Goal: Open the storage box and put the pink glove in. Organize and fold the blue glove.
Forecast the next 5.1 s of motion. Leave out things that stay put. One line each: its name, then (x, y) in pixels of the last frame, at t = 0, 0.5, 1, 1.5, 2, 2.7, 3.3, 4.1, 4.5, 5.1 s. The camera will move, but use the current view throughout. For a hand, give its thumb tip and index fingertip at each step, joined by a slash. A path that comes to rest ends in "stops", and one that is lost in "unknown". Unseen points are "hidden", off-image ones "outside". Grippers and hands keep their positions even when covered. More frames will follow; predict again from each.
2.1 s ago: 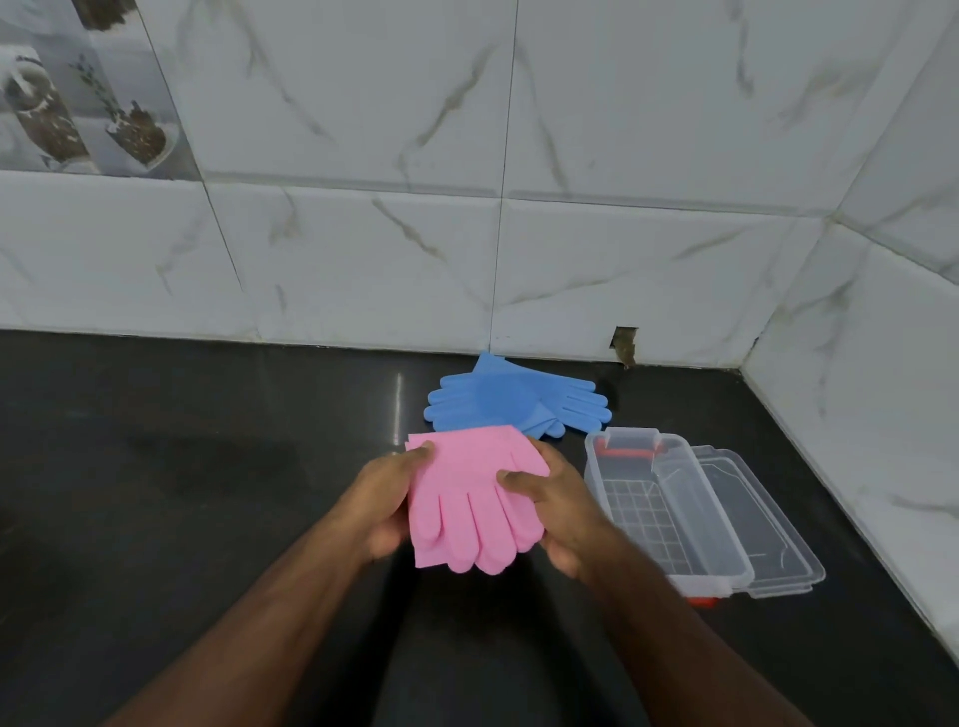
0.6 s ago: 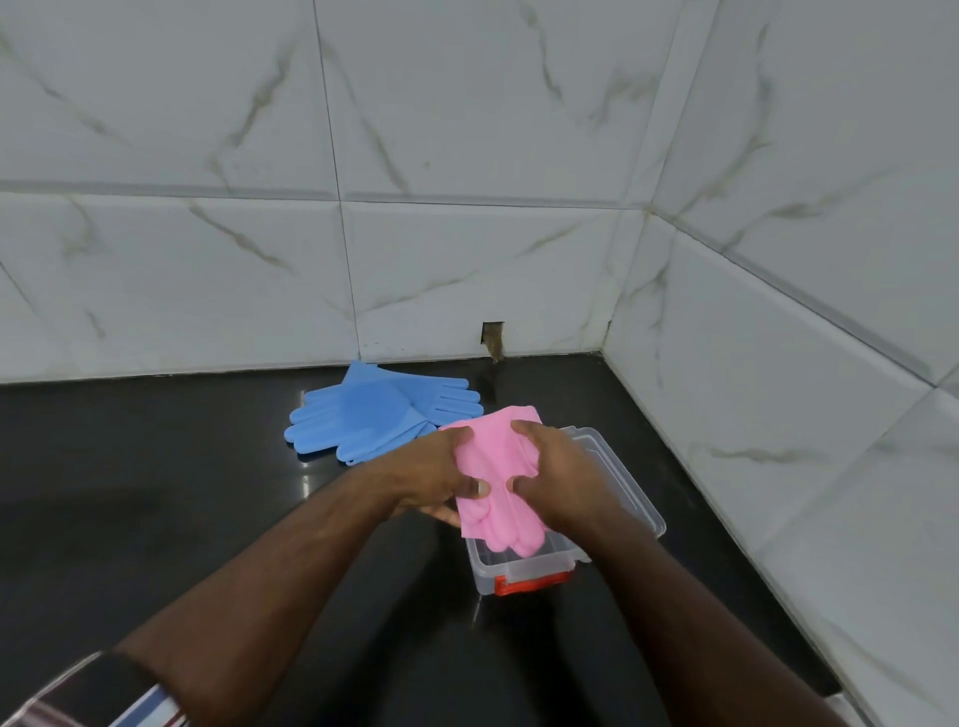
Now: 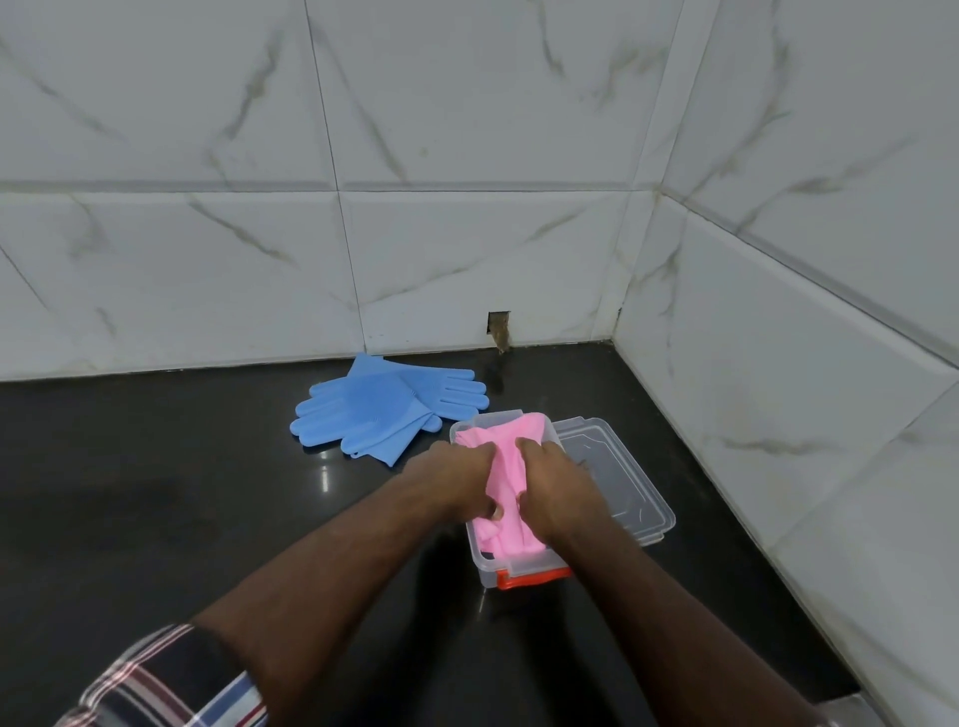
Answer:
folded pink rubber gloves: (506, 484) (513, 500) (520, 506) (526, 507) (525, 504) (534, 497) stops
blue rubber glove: (364, 412) (364, 412) (364, 412) (364, 412) (364, 412) (364, 412) (364, 412) (364, 412) (364, 412) (360, 436)
left hand: (500, 511)/(492, 461) (505, 499)/(498, 456) (491, 529)/(495, 479) (514, 525)/(503, 489) (513, 532)/(519, 476) (444, 477)/(454, 468) (387, 484)/(401, 462) (357, 480)/(369, 454) (352, 477)/(363, 452) (318, 448)/(327, 443)
right hand: (519, 482)/(521, 442) (526, 475)/(525, 442) (546, 511)/(521, 463) (537, 520)/(523, 469) (530, 538)/(515, 470) (455, 480)/(452, 469) (423, 461)/(426, 420) (378, 480)/(396, 447) (375, 485)/(395, 450) (367, 488)/(380, 456)

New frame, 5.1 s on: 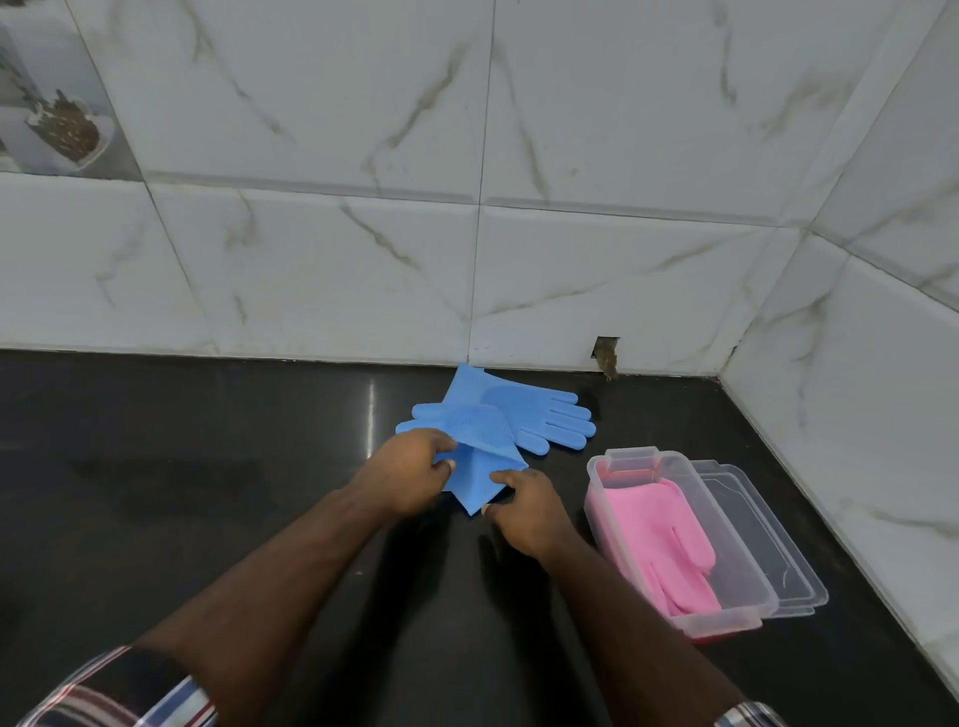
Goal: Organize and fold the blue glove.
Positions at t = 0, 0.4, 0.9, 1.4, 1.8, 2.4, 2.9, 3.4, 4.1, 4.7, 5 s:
blue rubber glove: (472, 450) (439, 437) (456, 516) (452, 512) (448, 564) (447, 568) (448, 600) (458, 617) stops
blue rubber glove: (524, 408) (524, 408) (524, 408) (524, 408) (524, 408) (524, 408) (524, 408) (524, 408) (524, 408) (475, 453) (484, 481)
left hand: (445, 460)/(449, 455) (378, 445)/(395, 432) (370, 516)/(399, 515) (388, 547)/(390, 552) (414, 537)/(403, 539) (412, 522)/(406, 503) (421, 518)/(404, 529) (476, 499)/(475, 471) (461, 480)/(460, 463) (443, 476)/(450, 461) (450, 479)/(459, 470)
right hand: (485, 507)/(494, 474) (488, 471)/(498, 435) (475, 572)/(480, 557) (497, 568)/(483, 550) (479, 567)/(483, 555) (475, 546)/(484, 532) (486, 573)/(501, 590) (507, 503)/(519, 472) (510, 467)/(514, 446) (485, 499)/(475, 496) (548, 522)/(540, 513)

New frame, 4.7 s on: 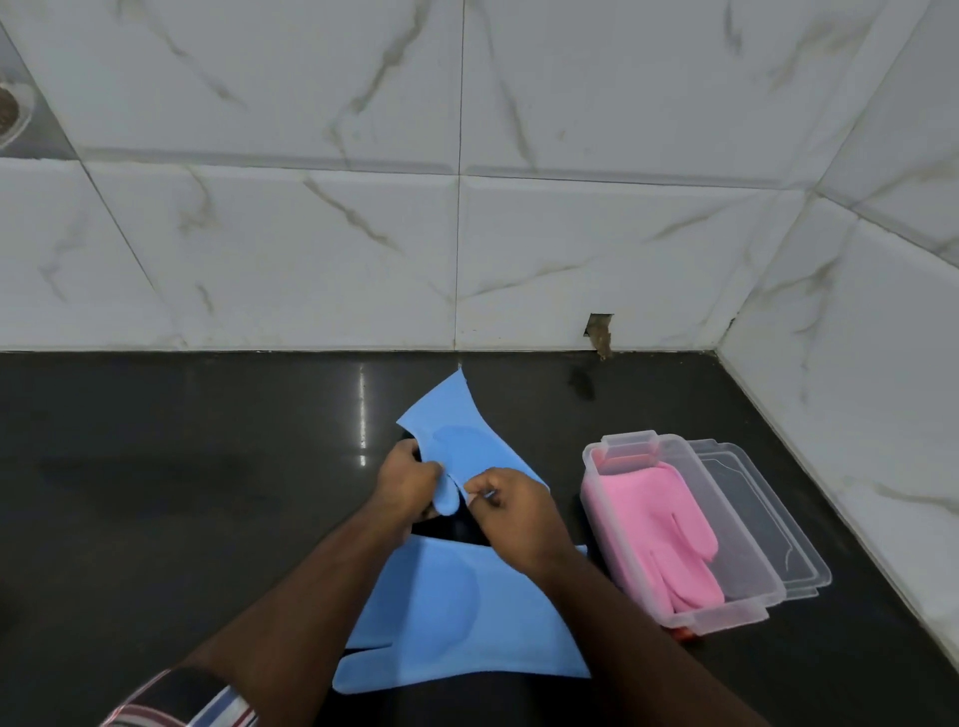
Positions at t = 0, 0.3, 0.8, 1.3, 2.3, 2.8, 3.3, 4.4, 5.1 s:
blue rubber glove: (468, 442) (478, 474) (478, 477) (447, 557) (453, 554) (451, 537) (435, 469) (456, 568) (458, 564)
left hand: (433, 472)/(440, 455) (440, 476)/(450, 466) (482, 421)/(474, 434) (452, 525)/(463, 509) (392, 521)/(366, 493) (392, 569)/(401, 507) (380, 465)/(387, 477) (361, 576)/(355, 560) (397, 613)/(399, 626)
right hand: (478, 495)/(467, 492) (545, 517)/(536, 507) (550, 494)/(555, 452) (508, 542)/(500, 531) (463, 639)/(466, 588) (514, 579)/(485, 560) (556, 508)/(525, 489) (537, 630)/(505, 599) (556, 593)/(534, 582)

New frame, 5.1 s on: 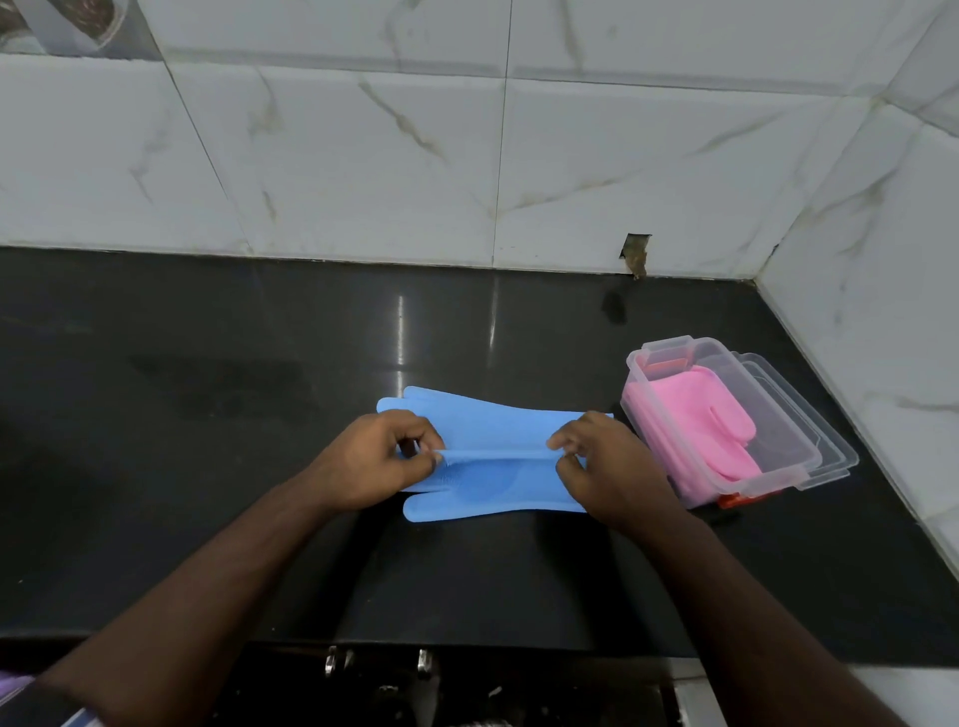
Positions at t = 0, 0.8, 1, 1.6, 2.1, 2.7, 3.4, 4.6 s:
left hand: (435, 454)/(436, 462) (378, 408)/(379, 405) (361, 406)/(366, 398) (351, 396)/(358, 402) (374, 422)/(360, 397) (354, 428)/(359, 410) (458, 461)/(462, 443) (487, 430)/(485, 410)
right hand: (571, 455)/(552, 447) (563, 418)/(552, 407) (558, 416)/(550, 389) (488, 474)/(469, 453) (496, 469)/(478, 458) (511, 461)/(489, 458) (568, 447)/(566, 424) (536, 429)/(535, 405)

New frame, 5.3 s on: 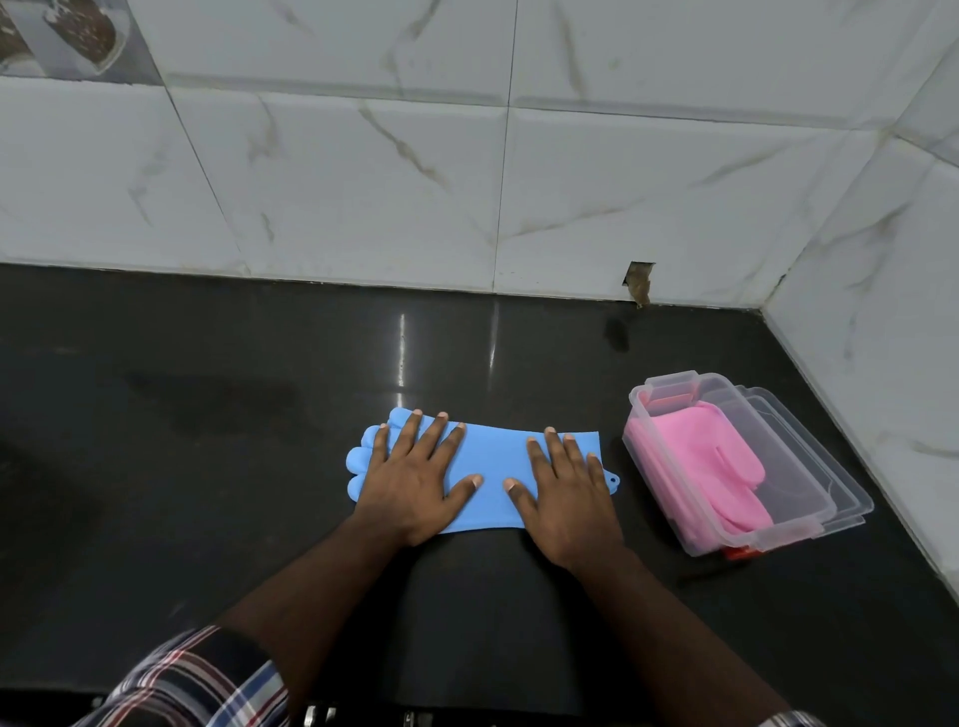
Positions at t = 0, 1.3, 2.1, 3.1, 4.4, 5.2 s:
blue rubber glove: (487, 495) (487, 495) (487, 495) (485, 471) (406, 492) (398, 490)
blue rubber glove: (484, 469) (484, 469) (484, 469) (494, 452) (401, 468) (392, 464)
left hand: (473, 473)/(458, 423) (494, 464)/(479, 413) (512, 482)/(492, 423) (492, 471)/(489, 424) (428, 478)/(420, 420) (385, 423)/(374, 439)
right hand: (512, 479)/(535, 436) (580, 474)/(605, 436) (572, 457)/(614, 426) (517, 447)/(512, 395) (396, 451)/(387, 407) (397, 456)/(388, 439)

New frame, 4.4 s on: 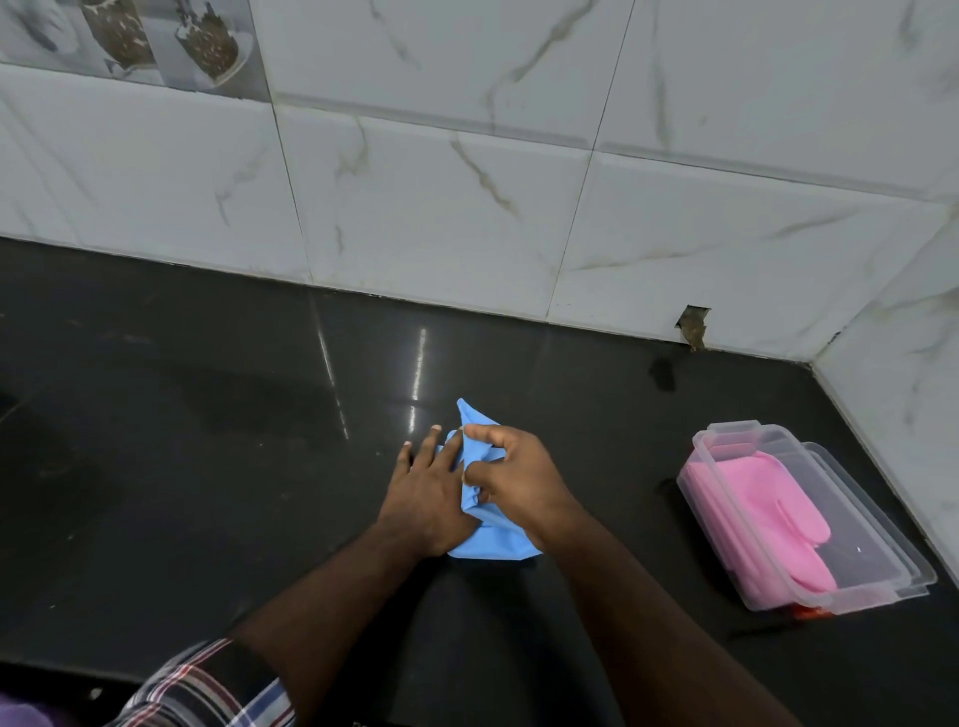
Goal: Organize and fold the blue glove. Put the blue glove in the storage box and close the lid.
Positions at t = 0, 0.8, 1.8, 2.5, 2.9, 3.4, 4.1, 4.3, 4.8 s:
folded pink rubber gloves: (769, 525) (769, 525) (769, 525) (769, 525) (769, 525) (769, 525) (769, 525) (769, 525) (748, 520)
clear plastic storage box with red latches: (788, 520) (788, 520) (788, 520) (788, 520) (788, 520) (788, 520) (788, 520) (788, 520) (762, 518)
left hand: (493, 503)/(480, 442) (451, 443)/(439, 458) (428, 445)/(449, 428) (503, 483)/(505, 455) (503, 492)/(502, 455) (503, 498)/(499, 457) (590, 478)/(591, 439) (660, 483)/(648, 449) (718, 486)/(691, 458)
right hand: (470, 474)/(462, 429) (470, 478)/(461, 460) (512, 510)/(510, 473) (510, 531)/(500, 486) (524, 526)/(518, 492) (528, 513)/(524, 468) (606, 481)/(603, 436) (682, 488)/(683, 440) (790, 477)/(803, 452)

